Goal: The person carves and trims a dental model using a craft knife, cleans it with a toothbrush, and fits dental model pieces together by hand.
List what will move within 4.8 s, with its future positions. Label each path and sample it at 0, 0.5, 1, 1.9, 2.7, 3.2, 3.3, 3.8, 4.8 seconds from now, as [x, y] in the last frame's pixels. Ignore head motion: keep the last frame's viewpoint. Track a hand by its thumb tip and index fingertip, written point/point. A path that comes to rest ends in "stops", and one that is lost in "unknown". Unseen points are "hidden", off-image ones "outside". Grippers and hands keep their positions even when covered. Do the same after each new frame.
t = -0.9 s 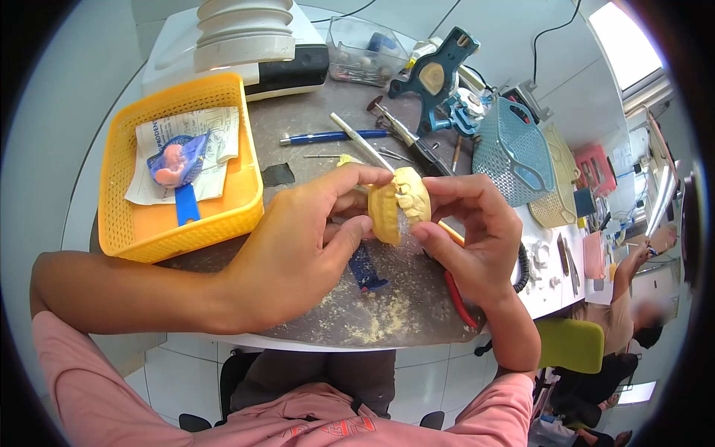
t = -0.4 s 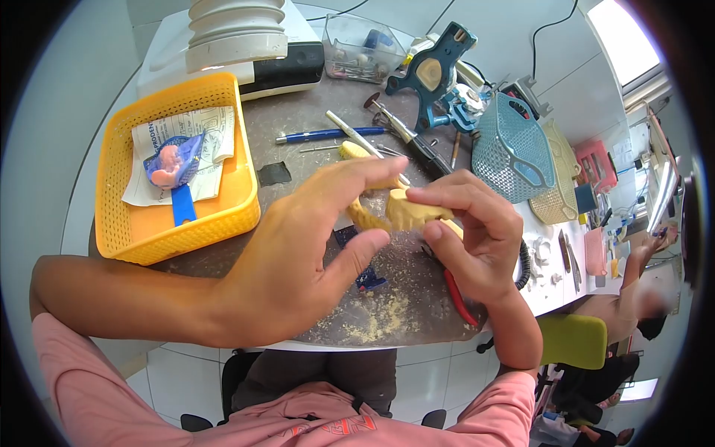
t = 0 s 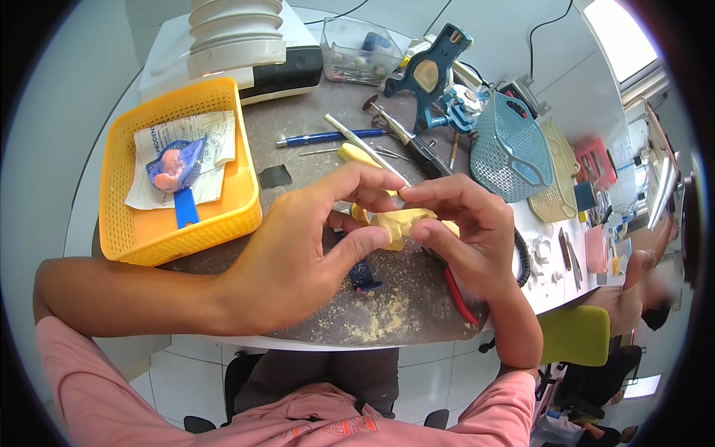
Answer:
pale yellow dental model with teeth: [400, 225] [379, 195] [381, 196] [370, 200] [363, 206] [364, 213] stops
silver craft knife: [361, 144] [361, 144] [374, 160] [456, 268] [442, 277] [449, 272] [448, 272] stops
left hand: [386, 239]/[400, 188] [389, 228]/[392, 155] [392, 229]/[389, 155] [389, 236]/[365, 174] [389, 235]/[364, 202] [391, 243]/[369, 209] stops
right hand: [410, 228]/[408, 195] [425, 176]/[431, 166] [406, 186]/[401, 168] [408, 249]/[429, 227] [396, 249]/[421, 238] [400, 251]/[426, 240] [400, 251]/[426, 240] [397, 257]/[426, 240] [408, 261]/[426, 237]

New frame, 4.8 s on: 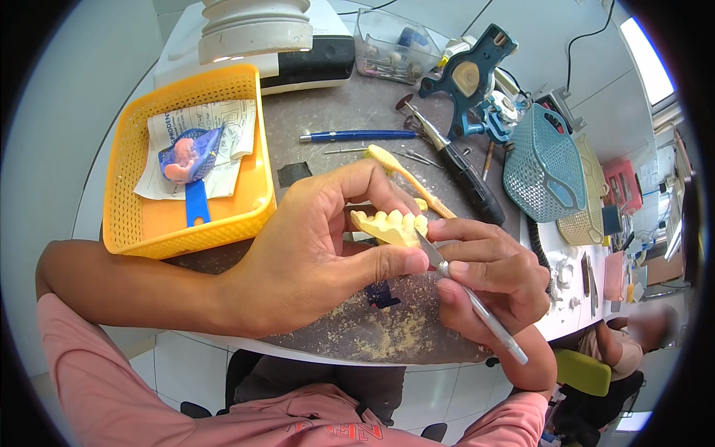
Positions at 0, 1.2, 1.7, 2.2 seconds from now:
pale yellow dental model with teeth: [390, 228] [392, 226] [398, 220] [406, 226]
silver craft knife: [475, 302] [477, 297] [485, 303] [487, 293]
left hand: [420, 265]/[399, 222] [419, 263]/[402, 222] [421, 258]/[410, 214] [422, 258]/[426, 217]
right hand: [431, 284]/[454, 261] [424, 277]/[457, 264] [435, 277]/[464, 263] [438, 269]/[460, 254]

